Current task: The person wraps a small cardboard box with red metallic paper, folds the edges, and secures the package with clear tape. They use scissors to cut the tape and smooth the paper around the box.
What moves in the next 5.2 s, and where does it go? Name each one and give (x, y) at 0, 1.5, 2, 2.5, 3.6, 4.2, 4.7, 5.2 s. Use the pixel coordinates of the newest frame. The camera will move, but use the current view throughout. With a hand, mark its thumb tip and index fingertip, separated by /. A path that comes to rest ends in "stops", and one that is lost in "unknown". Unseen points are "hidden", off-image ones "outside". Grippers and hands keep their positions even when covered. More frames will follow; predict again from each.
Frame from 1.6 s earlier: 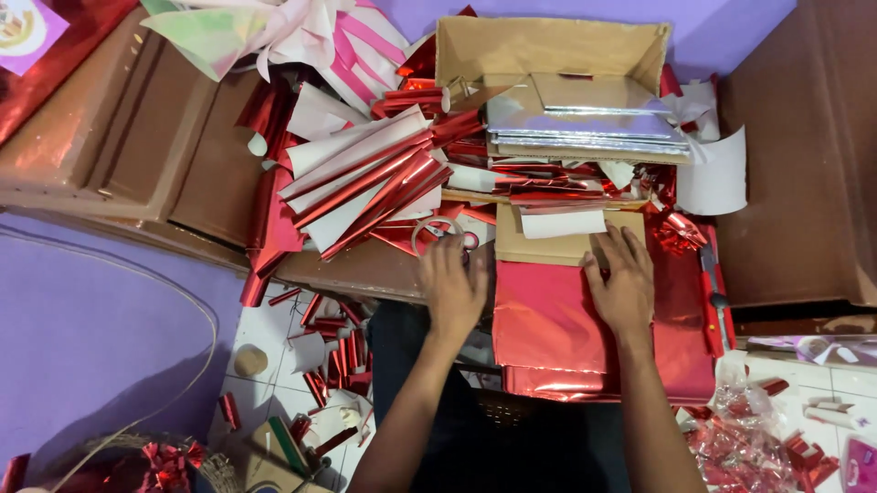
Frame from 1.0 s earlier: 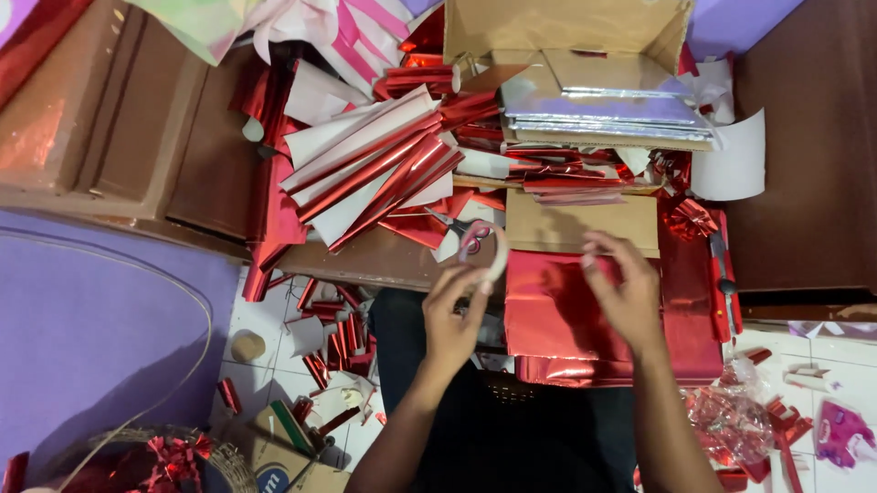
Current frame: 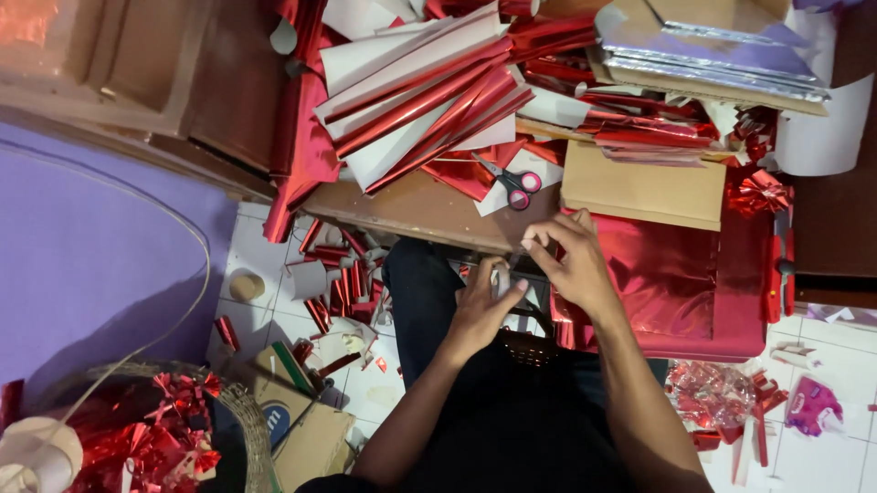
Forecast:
roll of clear tape: (500, 281) (490, 301) (494, 302) (495, 303) (485, 316) (496, 310) (475, 296) (475, 300)
scissors with pink and black handles: (507, 181) (541, 273) (532, 279) (528, 275) (518, 229) (523, 269) (500, 234) (537, 256)
left hand: (527, 283)/(508, 265) (506, 271)/(510, 274) (507, 270)/(513, 280) (506, 270)/(513, 280) (499, 287)/(504, 290) (526, 306)/(516, 283) (493, 270)/(491, 268) (492, 270)/(497, 273)
right hand: (526, 245)/(528, 240) (541, 297)/(562, 291) (535, 288)/(564, 292) (534, 289)/(559, 287) (525, 245)/(521, 218) (523, 280)/(507, 250) (512, 239)/(499, 218) (541, 296)/(534, 251)

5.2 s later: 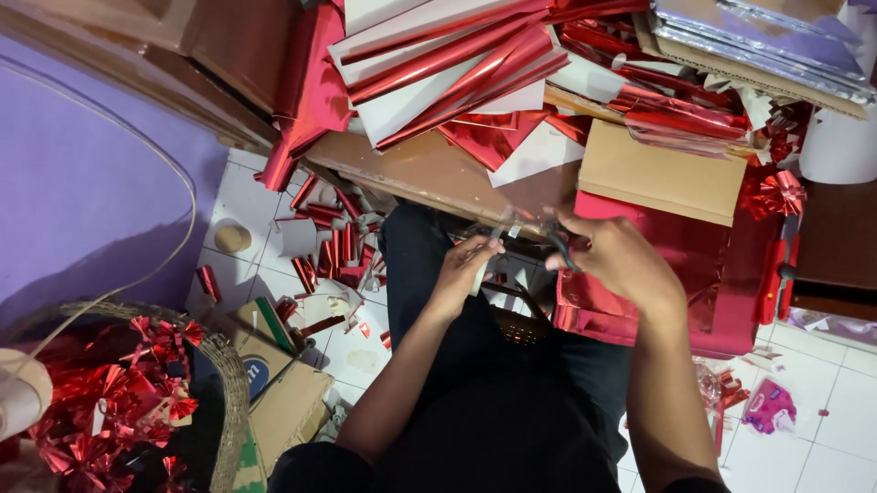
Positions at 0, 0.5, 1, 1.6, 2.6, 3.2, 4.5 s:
roll of clear tape: (478, 273) (480, 274) (482, 275) (476, 278) (478, 269) (470, 245) (452, 250)
scissors with pink and black handles: (551, 233) (553, 258) (534, 252) (517, 251) (581, 211) (535, 246) (539, 181)
left hand: (499, 244)/(503, 247) (497, 246)/(503, 250) (497, 247)/(503, 250) (494, 251)/(499, 252) (505, 256)/(507, 253) (502, 239)/(485, 228) (472, 232)/(456, 245)
right hand: (550, 275)/(548, 228) (553, 285)/(554, 280) (529, 270)/(554, 273) (524, 277)/(549, 278) (585, 256)/(594, 197) (549, 292)/(547, 227) (549, 207)/(542, 180)

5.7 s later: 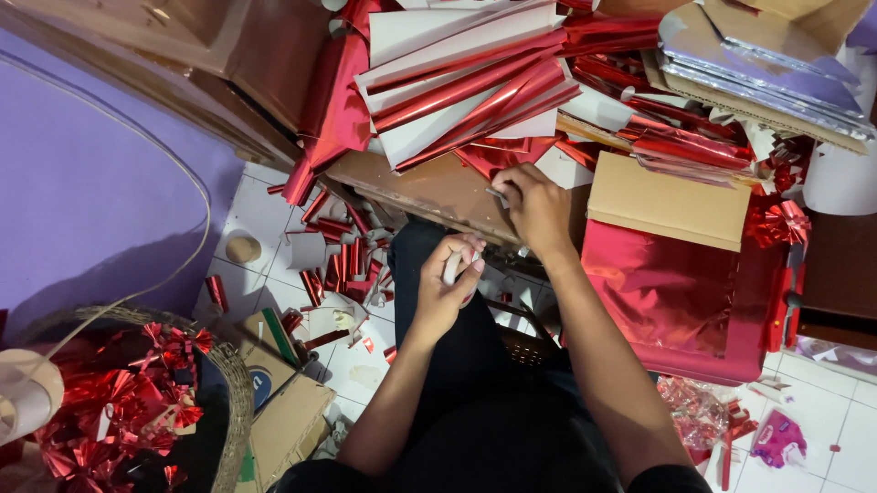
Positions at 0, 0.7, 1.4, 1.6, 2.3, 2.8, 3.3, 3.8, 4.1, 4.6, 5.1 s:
roll of clear tape: (455, 267) (462, 272) (534, 287) (541, 288) (547, 283) (517, 280) (507, 302) (526, 323) (526, 327) (505, 296) (482, 291)
scissors with pink and black handles: (503, 196) (532, 203) stops
left hand: (483, 259)/(467, 265) (492, 269)/(476, 273) (564, 286)/(547, 289) (572, 289)/(555, 292) (579, 285)/(559, 288) (544, 279)/(525, 282) (540, 305)/(535, 295) (556, 331)/(566, 329) (552, 332)/(565, 330) (527, 284)/(528, 292) (507, 269)/(510, 280)
right hand: (499, 187)/(496, 187) (534, 235)/(540, 219) (628, 302)/(636, 287) (632, 303)/(638, 302) (633, 304)/(636, 295) (592, 306)/(579, 299) (555, 320)/(547, 291) (565, 294)/(553, 271) (551, 298)/(555, 293) (553, 267)/(560, 260) (521, 231)/(527, 236)

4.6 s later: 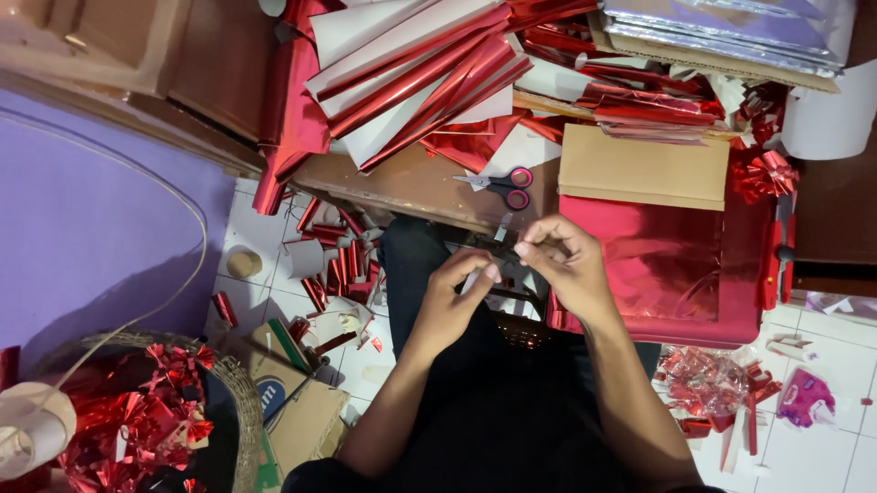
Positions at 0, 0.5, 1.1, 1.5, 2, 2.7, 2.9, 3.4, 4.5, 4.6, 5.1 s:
roll of clear tape: (474, 282) (457, 280) (452, 311) (448, 283) (466, 282) (474, 280) (474, 281) (475, 272) (477, 276) (478, 274) (456, 275)
left hand: (495, 268)/(497, 276) (478, 255)/(484, 266) (459, 282)/(467, 295) (474, 262)/(480, 268) (493, 266)/(501, 274) (499, 265)/(507, 276) (501, 266)/(507, 276) (501, 265)/(495, 263) (501, 265)/(499, 261) (501, 266)/(502, 264) (482, 270)/(479, 254)
right hand: (520, 248)/(527, 240) (487, 215)/(493, 219) (518, 182)/(523, 186) (524, 236)/(531, 233) (560, 256)/(564, 234) (553, 272)/(562, 256) (556, 276)/(563, 254) (540, 274)/(540, 238) (499, 267)/(500, 258) (509, 265)/(507, 260) (508, 285)/(509, 284)

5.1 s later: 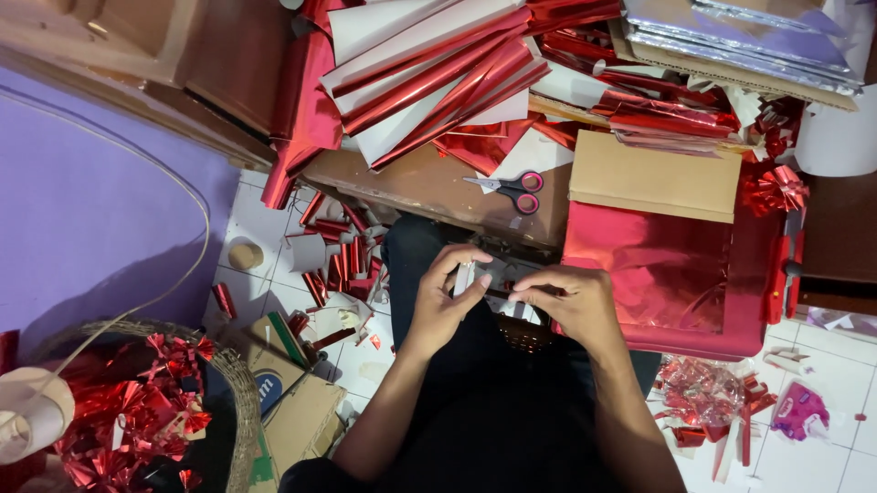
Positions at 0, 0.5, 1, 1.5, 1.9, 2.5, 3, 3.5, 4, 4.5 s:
roll of clear tape: (465, 278) (473, 284) (478, 273) (470, 287) (472, 288) (467, 312) (480, 309) (481, 304) (470, 297) (470, 296)
scissors with pink and black handles: (513, 189) (513, 189) (513, 189) (513, 189) (513, 189) (515, 194) (499, 255) (515, 233) (502, 194) (528, 258)
left hand: (491, 274)/(489, 259) (501, 283)/(500, 261) (503, 275)/(497, 243) (485, 260)/(484, 254) (479, 263)/(487, 262) (478, 250)/(488, 253) (459, 242)/(485, 233) (508, 293)/(490, 257) (487, 266)/(493, 271) (483, 258)/(491, 275)
right hand: (516, 290)/(517, 289) (504, 276)/(506, 259) (495, 245)/(492, 238) (496, 214)/(496, 208) (498, 217)/(511, 191) (520, 217)/(524, 188) (465, 281)/(469, 247) (502, 229)/(508, 219) (514, 219)/(506, 182) (529, 282)/(554, 286)

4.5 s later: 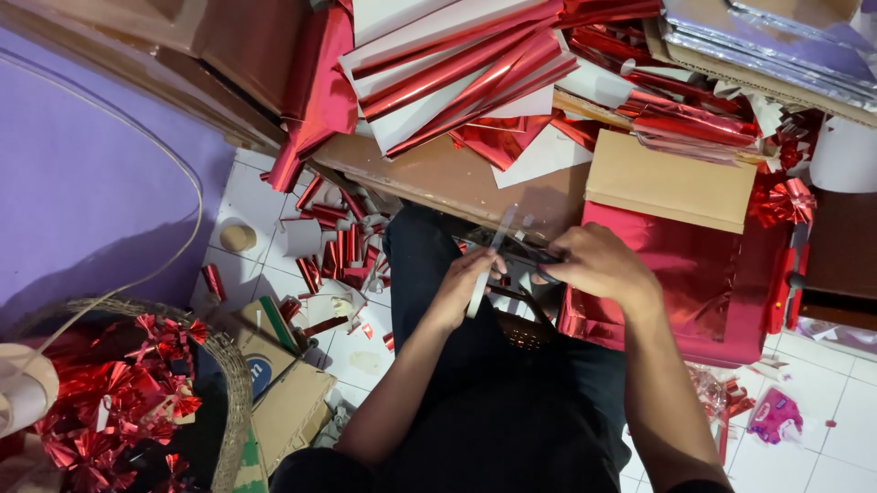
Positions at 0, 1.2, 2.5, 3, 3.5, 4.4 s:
roll of clear tape: (478, 290) (476, 289) (466, 274) (462, 271) (467, 268) (466, 262)
scissors with pink and black handles: (539, 255) (527, 195) (506, 193) (522, 220) (504, 251) (514, 213)
left hand: (494, 253)/(501, 270) (491, 252)/(498, 269) (484, 264)/(470, 242) (480, 254)/(484, 250) (476, 246)/(482, 252) (474, 247)/(480, 252)
right hand: (542, 279)/(566, 285) (534, 216)/(539, 186) (511, 207)/(501, 182) (518, 256)/(534, 246) (514, 271)/(526, 275) (519, 244)/(514, 217)

